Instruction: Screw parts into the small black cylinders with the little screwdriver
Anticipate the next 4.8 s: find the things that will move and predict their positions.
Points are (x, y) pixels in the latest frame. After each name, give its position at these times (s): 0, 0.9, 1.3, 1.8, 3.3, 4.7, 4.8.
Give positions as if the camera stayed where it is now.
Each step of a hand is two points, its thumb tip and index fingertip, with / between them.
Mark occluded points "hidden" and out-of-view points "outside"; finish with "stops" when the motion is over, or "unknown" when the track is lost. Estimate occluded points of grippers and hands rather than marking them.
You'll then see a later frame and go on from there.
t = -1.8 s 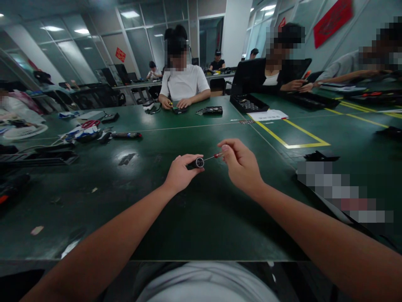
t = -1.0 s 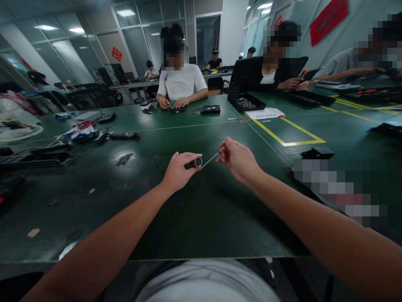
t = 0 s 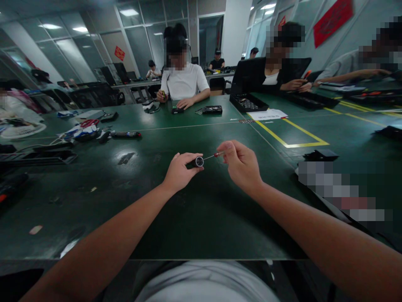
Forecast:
right hand: (224, 143)/(218, 152) (224, 141)/(219, 148) (228, 136)/(224, 144) (225, 141)/(219, 150) (226, 141)/(220, 147) (222, 143)/(219, 148) (229, 138)/(224, 147)

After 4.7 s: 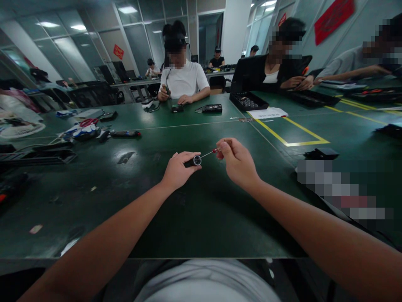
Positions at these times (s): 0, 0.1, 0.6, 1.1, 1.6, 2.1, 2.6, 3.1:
small black cylinder with silver rim: (194, 161) (195, 162) (194, 161) (193, 160) (192, 158) (193, 163) (205, 188) (199, 177)
small round dark insert: (197, 160) (199, 161) (198, 160) (199, 160) (205, 178) (205, 178) (211, 188) (205, 178)
left hand: (200, 166)/(201, 154) (200, 166)/(202, 154) (199, 166)/(201, 154) (199, 166)/(199, 153) (199, 164)/(198, 150) (202, 167)/(201, 163) (212, 194)/(215, 184) (209, 183)/(208, 178)
right hand: (221, 142)/(218, 147) (229, 137)/(223, 146) (228, 137)/(224, 143) (228, 139)/(224, 144) (231, 137)/(227, 142) (232, 136)/(227, 141) (229, 138)/(225, 143) (227, 138)/(223, 144)

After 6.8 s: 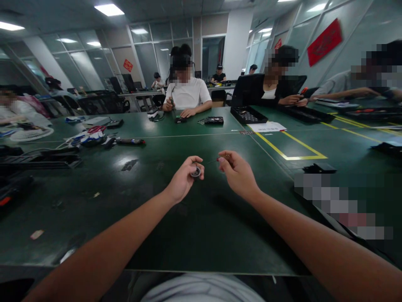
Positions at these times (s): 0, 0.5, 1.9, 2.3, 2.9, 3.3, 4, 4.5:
small red-handled screwdriver: (219, 163) (222, 170) (213, 171) (213, 171) (213, 171) (213, 174) (214, 165) (216, 165)
left hand: (196, 170)/(200, 161) (204, 181)/(203, 171) (203, 184)/(204, 171) (202, 183)/(203, 170) (201, 181)/(201, 168) stops
right hand: (220, 159)/(218, 155) (225, 155)/(225, 161) (217, 163)/(212, 168) (219, 165)/(211, 165) (219, 164)/(211, 158) (218, 168)/(211, 158) (223, 155)/(218, 160) (223, 154)/(220, 160)

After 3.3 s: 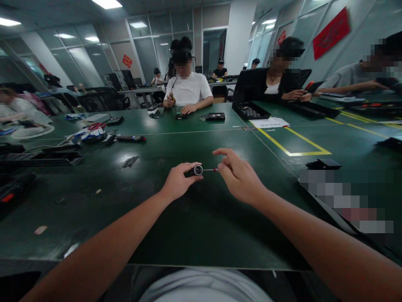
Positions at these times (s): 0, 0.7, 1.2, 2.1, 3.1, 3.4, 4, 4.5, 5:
small red-handled screwdriver: (215, 170) (216, 161) (218, 161) (214, 163) (211, 165) (214, 167) (218, 160) (214, 161) (213, 165)
right hand: (219, 164)/(213, 154) (225, 150)/(220, 156) (225, 150)/(222, 155) (221, 158)/(217, 155) (215, 166)/(212, 163) (219, 160)/(214, 156) (228, 148)/(225, 154) (219, 156)/(217, 158) (219, 162)/(213, 155)

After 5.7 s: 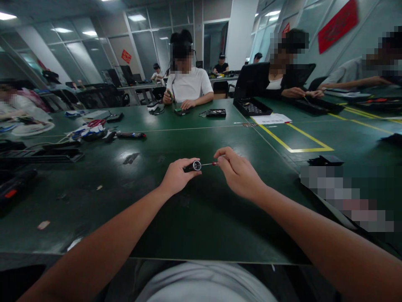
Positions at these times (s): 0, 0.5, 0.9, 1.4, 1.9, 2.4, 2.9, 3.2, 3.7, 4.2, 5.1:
small red-handled screwdriver: (214, 164) (214, 160) (217, 158) (217, 161) (216, 161) (221, 157) (217, 156) (216, 159) (216, 161) (215, 160) (218, 157)
right hand: (218, 158)/(214, 159) (220, 151)/(216, 156) (224, 145)/(222, 152) (225, 147)/(218, 158) (223, 152)/(218, 155) (230, 144)/(226, 151) (224, 146)/(221, 151) (223, 148)/(218, 157) (223, 150)/(215, 155) (221, 151)/(216, 150) (224, 148)/(220, 154)

